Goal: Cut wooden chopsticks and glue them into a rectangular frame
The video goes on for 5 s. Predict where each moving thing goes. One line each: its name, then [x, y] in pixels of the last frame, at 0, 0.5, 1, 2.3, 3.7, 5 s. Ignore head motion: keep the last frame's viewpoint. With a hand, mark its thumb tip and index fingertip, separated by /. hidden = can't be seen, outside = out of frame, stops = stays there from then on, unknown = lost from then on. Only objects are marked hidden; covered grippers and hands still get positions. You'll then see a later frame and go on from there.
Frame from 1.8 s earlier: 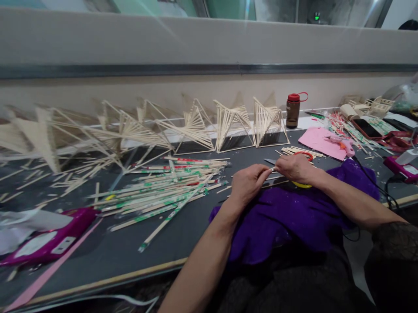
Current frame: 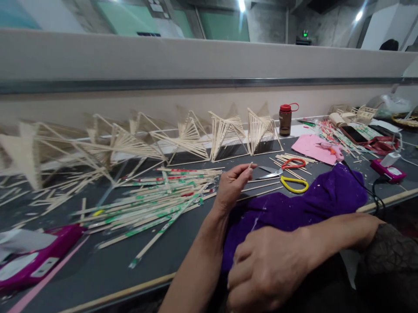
brown water bottle with red lid: [285, 120] [285, 120] [285, 120] [285, 120] [284, 121] [297, 118]

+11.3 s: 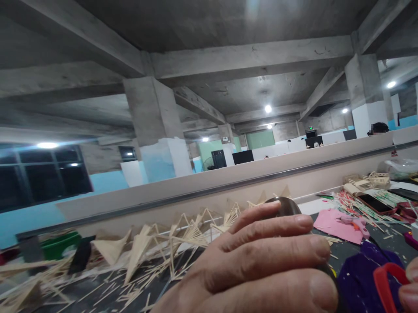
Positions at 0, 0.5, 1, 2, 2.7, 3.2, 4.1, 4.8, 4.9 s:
brown water bottle with red lid: hidden hidden [282, 260] [282, 276] [283, 276] [283, 260] [281, 264] [283, 268] [282, 268]

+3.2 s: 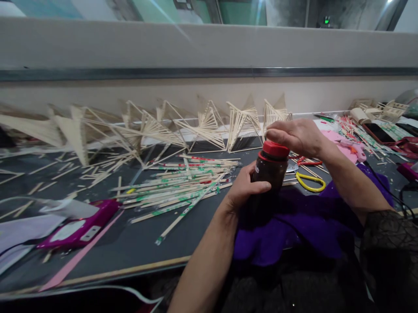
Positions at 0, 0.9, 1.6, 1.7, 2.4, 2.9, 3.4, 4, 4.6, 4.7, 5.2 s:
brown water bottle with red lid: [270, 172] [268, 175] [269, 179] [268, 178] [268, 173] [318, 105] [301, 114] stops
bare wooden chopstick: hidden hidden hidden hidden hidden [270, 183] [270, 183] [270, 183] [270, 183] [270, 183] [265, 155]
left hand: [272, 186]/[275, 166] [272, 184]/[273, 165] [273, 187]/[274, 168] [272, 187]/[274, 167] [269, 182]/[269, 160] [274, 167]/[269, 165] [272, 173]/[272, 173] [255, 161]/[255, 160] [228, 152]/[227, 152] [227, 152]/[226, 152] [254, 159]/[251, 155]
right hand: [263, 133]/[267, 139] [264, 144]/[272, 150] [267, 146]/[280, 152] [268, 155]/[267, 152] [264, 153]/[270, 148] [316, 92]/[320, 86] [300, 102]/[303, 100] [299, 94]/[297, 90] [288, 185]/[287, 186] [286, 182]/[288, 185] [286, 171]/[285, 174]

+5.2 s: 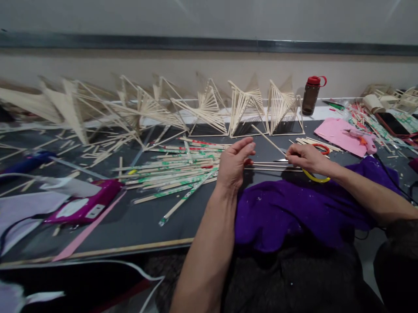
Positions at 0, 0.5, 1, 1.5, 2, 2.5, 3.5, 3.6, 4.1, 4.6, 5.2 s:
bare wooden chopstick: [269, 142] [237, 145] [253, 148] [257, 150] [259, 149] [259, 151] [258, 151] [258, 151] [258, 152] [259, 150] [259, 148]
bare wooden chopstick: [271, 170] [271, 170] [262, 141] [256, 149] [257, 149] [260, 151] [259, 150] [260, 149] [261, 150] [262, 148] [262, 146]
left hand: [257, 145]/[254, 141] [241, 137]/[242, 140] [259, 142]/[258, 145] [264, 146]/[265, 148] [267, 148]/[268, 150] [267, 148]/[266, 152] [261, 145]/[260, 148] [264, 147]/[262, 149] [262, 146]/[262, 149] [266, 148]/[266, 150] [268, 147]/[265, 150]
right hand: [291, 160]/[289, 163] [287, 169]/[289, 170] [285, 160]/[287, 163] [280, 168]/[278, 171] [280, 170]/[277, 173] [279, 169]/[275, 172] [281, 171]/[281, 167] [280, 172]/[280, 168] [284, 169]/[279, 165] [282, 173]/[278, 168] [278, 168]/[279, 176]

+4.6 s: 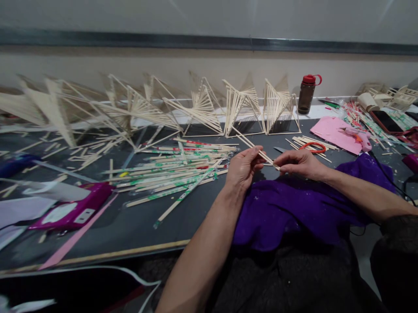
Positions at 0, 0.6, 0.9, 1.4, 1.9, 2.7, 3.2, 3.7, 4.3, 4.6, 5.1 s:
scissors with red and yellow handles: [302, 155] [302, 155] [302, 155] [302, 155] [302, 155] [308, 155] [307, 137] [300, 133] [295, 153] stops
bare wooden chopstick: [255, 149] [255, 147] [254, 148] [246, 152] [250, 145] [257, 136] [246, 134] [247, 145] [258, 144] [261, 144] [265, 144]
bare wooden chopstick: [257, 147] [257, 145] [255, 146] [247, 150] [251, 144] [257, 136] [247, 134] [247, 145] [259, 144] [262, 144] [266, 145]
left hand: [262, 147]/[262, 149] [264, 146]/[261, 149] [258, 143]/[258, 143] [237, 133]/[242, 134] unknown
right hand: [279, 172]/[274, 166] [275, 167]/[275, 175] [272, 172]/[279, 179] [267, 177]/[276, 183] [307, 149]/[309, 153] [313, 147]/[312, 144] [310, 142]/[307, 120] [299, 154]/[289, 131] [289, 175]/[282, 145] [286, 176]/[281, 146] [283, 178]/[280, 142]

